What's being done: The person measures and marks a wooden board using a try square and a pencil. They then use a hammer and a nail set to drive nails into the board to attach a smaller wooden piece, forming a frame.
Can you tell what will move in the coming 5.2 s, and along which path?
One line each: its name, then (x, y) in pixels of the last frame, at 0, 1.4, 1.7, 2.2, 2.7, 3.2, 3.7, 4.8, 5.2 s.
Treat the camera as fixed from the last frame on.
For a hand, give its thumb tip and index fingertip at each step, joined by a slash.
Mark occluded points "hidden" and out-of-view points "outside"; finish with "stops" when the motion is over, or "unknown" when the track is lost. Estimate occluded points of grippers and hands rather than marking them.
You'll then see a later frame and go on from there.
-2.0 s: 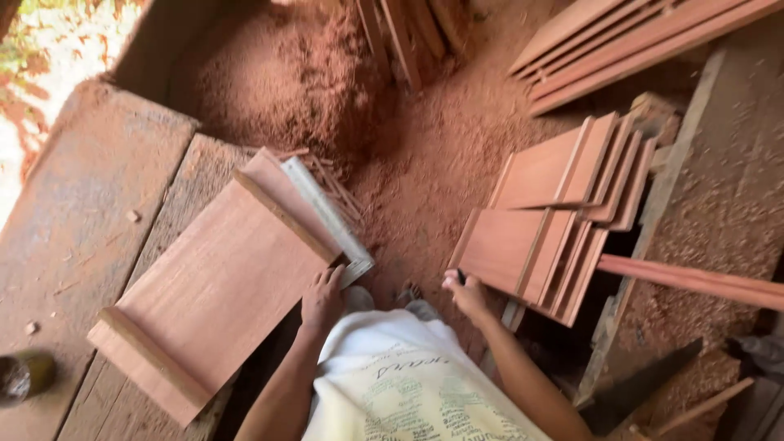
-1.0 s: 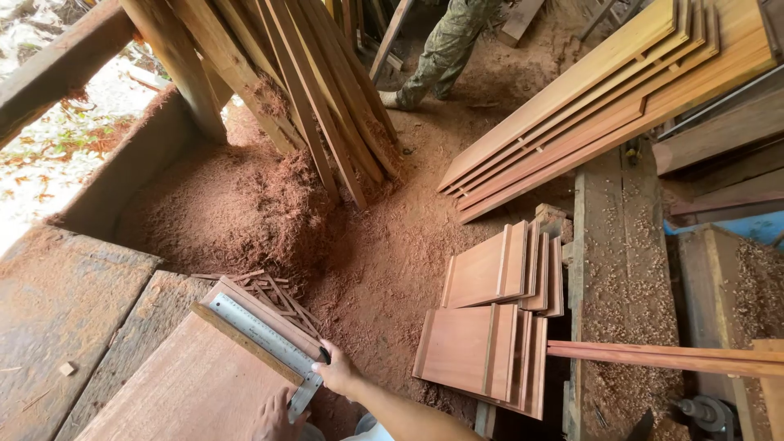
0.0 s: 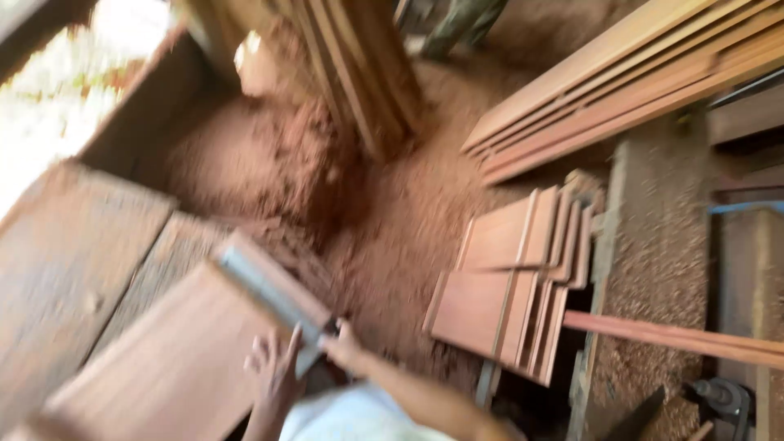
metal try square: (276, 298) (255, 301) (256, 300) (259, 299) (257, 309) (259, 308) (263, 307) (254, 308) (255, 307)
gray and black marker pen: (333, 328) (345, 341) (346, 341) (346, 343) (347, 345) (347, 342) (349, 344) (353, 304) (359, 306)
left hand: (300, 375)/(299, 326) (298, 364)/(295, 311) (300, 364)/(294, 312) (298, 361)/(297, 313) (297, 359)/(298, 317) (296, 363)/(300, 316) (299, 364)/(301, 317) (291, 365)/(297, 317) (289, 366)/(295, 316)
right hand: (320, 341)/(331, 322) (326, 331)/(321, 322) (325, 331)/(320, 321) (327, 331)/(323, 320) (327, 336)/(322, 326) (328, 337)/(325, 326) (329, 337)/(325, 326) (352, 297)/(346, 298) (360, 299)/(352, 301)

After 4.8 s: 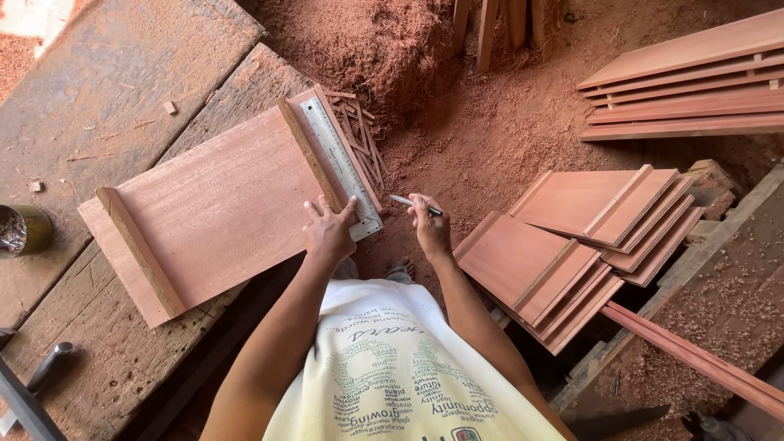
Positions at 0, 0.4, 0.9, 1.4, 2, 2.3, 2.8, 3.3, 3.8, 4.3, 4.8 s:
gray and black marker pen: (415, 205) (420, 210) (418, 217) (405, 221) (392, 229) (393, 229) (422, 187) (353, 118) (350, 115) (353, 135) (391, 230)
right hand: (418, 197)/(409, 197) (425, 202)/(414, 202) (420, 207)/(410, 208) (402, 214)/(399, 216) (376, 218)/(375, 221) (376, 218)/(375, 219) (443, 167)/(423, 170) (341, 114)/(339, 111) (339, 109)/(337, 108) (349, 135)/(347, 136) (377, 217)/(379, 219)

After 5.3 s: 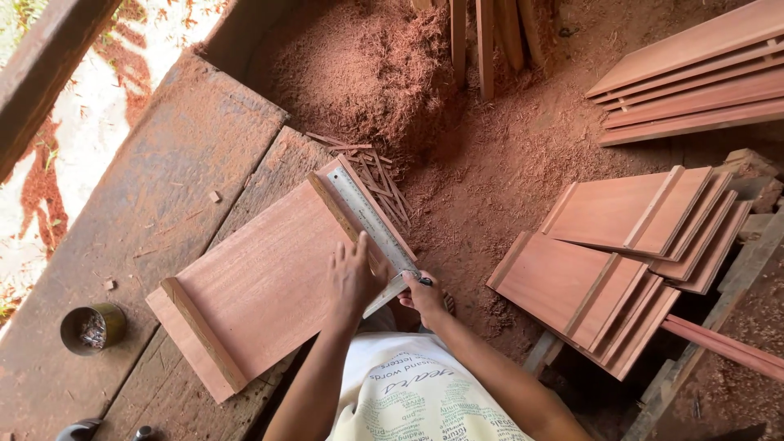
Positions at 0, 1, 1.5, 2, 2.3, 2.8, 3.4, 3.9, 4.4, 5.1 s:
metal try square: (374, 225) (388, 237) (387, 236) (388, 237) (388, 236) (386, 231) (383, 227) (377, 222) stops
gray and black marker pen: (420, 279) (428, 285) (429, 285) (430, 285) (430, 284) (431, 285) (432, 281) (438, 271) (455, 259) (419, 236)
left hand: (389, 271)/(363, 232) (384, 209)/(356, 186) (385, 209)/(358, 186) (386, 209)/(356, 187) (386, 210)/(356, 187) (384, 211)/(358, 187) (394, 246)/(354, 188) (386, 249)/(352, 184) stops
right hand: (404, 272)/(403, 277) (410, 276)/(410, 278) (411, 275)/(410, 279) (411, 276)/(411, 278) (412, 275)/(411, 280) (412, 275)/(411, 280) (413, 273)/(412, 277) (419, 270)/(417, 266) (459, 250)/(443, 250) (411, 233)/(409, 232)

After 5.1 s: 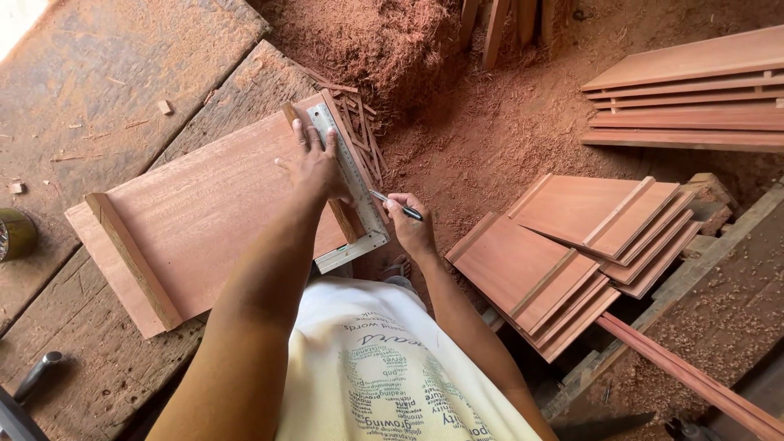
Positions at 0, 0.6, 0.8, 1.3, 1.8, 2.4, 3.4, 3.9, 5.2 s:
metal try square: (352, 178) (352, 176) (349, 178) (351, 179) (352, 177) (354, 178) (359, 197) (133, 309) (50, 356)
gray and black marker pen: (397, 206) (421, 269) (411, 199) (357, 127) (359, 124) (359, 122) (408, 256) (416, 262) (376, 267)
left hand: (355, 206)/(331, 129) (357, 207)/(332, 127) (356, 208)/(329, 129) (357, 212)/(333, 133) (362, 212)/(335, 132) (360, 211)/(336, 132) (361, 232)/(331, 172) (231, 335)/(206, 335) (111, 367)/(112, 354)
right hand: (390, 200)/(387, 199) (413, 260)/(415, 264) (403, 199)/(401, 195) (354, 123)/(348, 116) (358, 120)/(351, 116) (358, 117)/(352, 114) (390, 249)/(389, 253) (406, 283)/(402, 258) (367, 294)/(370, 278)

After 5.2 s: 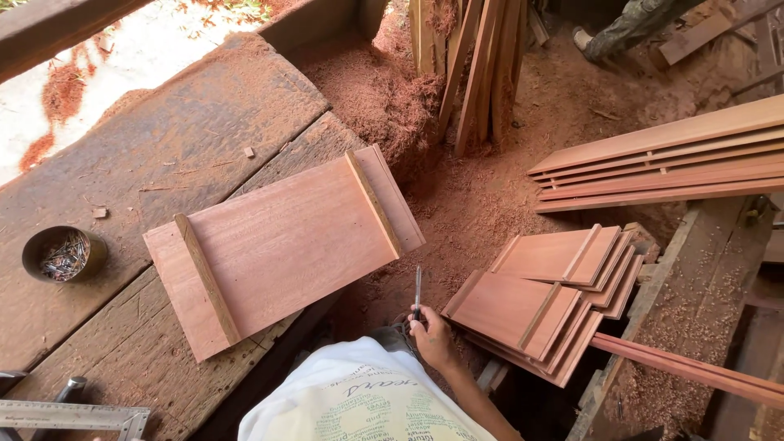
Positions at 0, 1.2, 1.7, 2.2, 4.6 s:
reddish wooden board with two darker battens: (282, 249) (282, 249) (290, 255) (279, 288) (226, 272)
gray and black marker pen: (418, 294) (121, 363) (141, 356) stops
left hand: (150, 414)/(150, 401) (172, 350)/(153, 365) (240, 320)/(226, 318) (234, 372)/(206, 373) (48, 360)/(32, 364)
right hand: (412, 320)/(411, 306) (394, 323)/(397, 307) (393, 271)/(415, 246) (384, 283)/(385, 272) (423, 187)/(395, 205)

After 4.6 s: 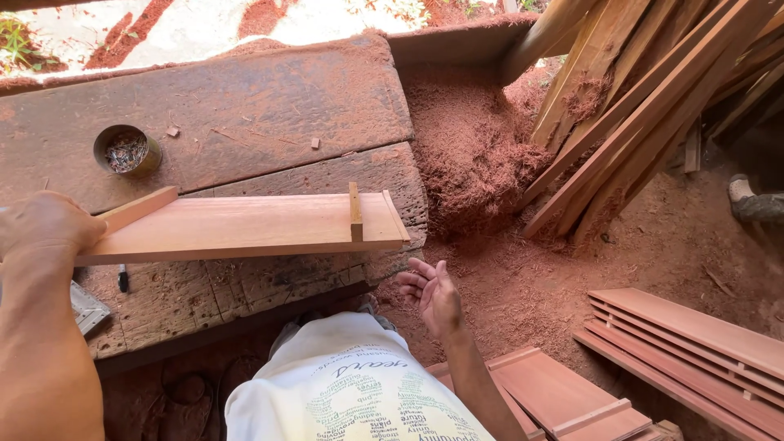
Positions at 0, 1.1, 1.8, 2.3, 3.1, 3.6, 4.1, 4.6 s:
reddish wooden board with two darker battens: (245, 224) (306, 251) (268, 259) stops
metal try square: (86, 309) (86, 309) (86, 309) (86, 309) (83, 251) (105, 243) stops
claw hammer with black handle: (18, 284) (18, 284) (50, 273) outside (415, 299) (455, 376) (458, 383) (492, 387)
black-handled chisel: (49, 282) (49, 282) (49, 282) (49, 282) (49, 282) (69, 274) (196, 236) (369, 183)
left hand: (60, 223)/(50, 219) (225, 296)/(212, 299) (82, 313)/(44, 315) (56, 262)/(51, 265) (141, 277)/(120, 278) (94, 262)/(86, 255) unknown
right hand: (446, 262)/(412, 261) (446, 267)/(426, 284) (452, 287)/(448, 300) (362, 256)/(372, 250) (406, 285)/(412, 290) (436, 379)/(439, 380) (454, 374)/(453, 375) (474, 394)/(474, 392)

